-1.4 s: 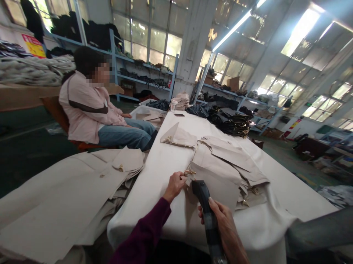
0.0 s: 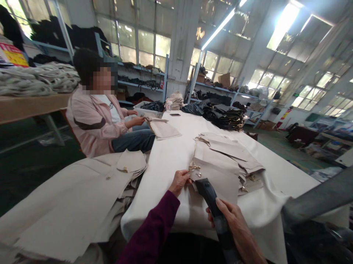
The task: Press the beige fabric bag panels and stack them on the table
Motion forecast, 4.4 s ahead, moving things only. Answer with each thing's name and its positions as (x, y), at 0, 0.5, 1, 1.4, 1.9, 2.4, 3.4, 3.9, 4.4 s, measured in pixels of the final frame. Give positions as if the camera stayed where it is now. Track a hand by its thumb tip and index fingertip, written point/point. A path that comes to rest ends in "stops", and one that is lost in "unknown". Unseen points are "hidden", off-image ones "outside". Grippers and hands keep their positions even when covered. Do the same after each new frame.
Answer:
black handheld steamer: (214, 208) (229, 202) (240, 202) (247, 214) (238, 205) (230, 185) (297, 257) outside outside
beige fabric bag panel: (216, 173) (217, 171) (218, 172) (221, 173) (220, 174) (220, 168) (230, 179) (251, 204) (251, 209)
left hand: (193, 175)/(195, 177) (196, 177)/(196, 180) (196, 175)/(196, 178) (198, 167)/(198, 171) (197, 171)/(197, 165) (200, 169)/(197, 161) (206, 200)/(212, 200) (201, 222)/(210, 226) (202, 218)/(205, 217)
right hand: (216, 197)/(208, 208) (228, 190)/(221, 200) (240, 192)/(231, 202) (253, 213)/(241, 225) (242, 201)/(232, 213) (229, 172)/(222, 180) (309, 256)/outside (282, 263)/outside outside

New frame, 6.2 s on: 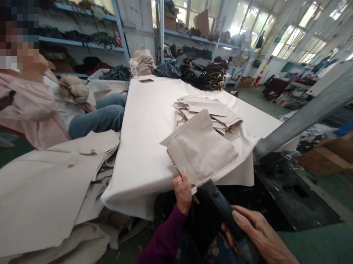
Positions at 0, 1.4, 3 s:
black handheld steamer: (223, 210) (239, 225) (202, 185)
beige fabric bag panel: (200, 150) (205, 159) (189, 157)
left hand: (184, 170)/(186, 184) (191, 182)/(191, 198) (178, 187)/(170, 162)
right hand: (229, 211)/(225, 226) (255, 236)/(241, 232) (209, 179)/(200, 198)

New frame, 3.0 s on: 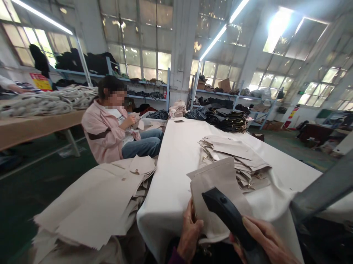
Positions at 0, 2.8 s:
black handheld steamer: (231, 216) outside
beige fabric bag panel: (216, 192) (193, 185)
left hand: (206, 219)/(198, 193) (183, 206)/(193, 199)
right hand: (237, 209)/(229, 230) outside

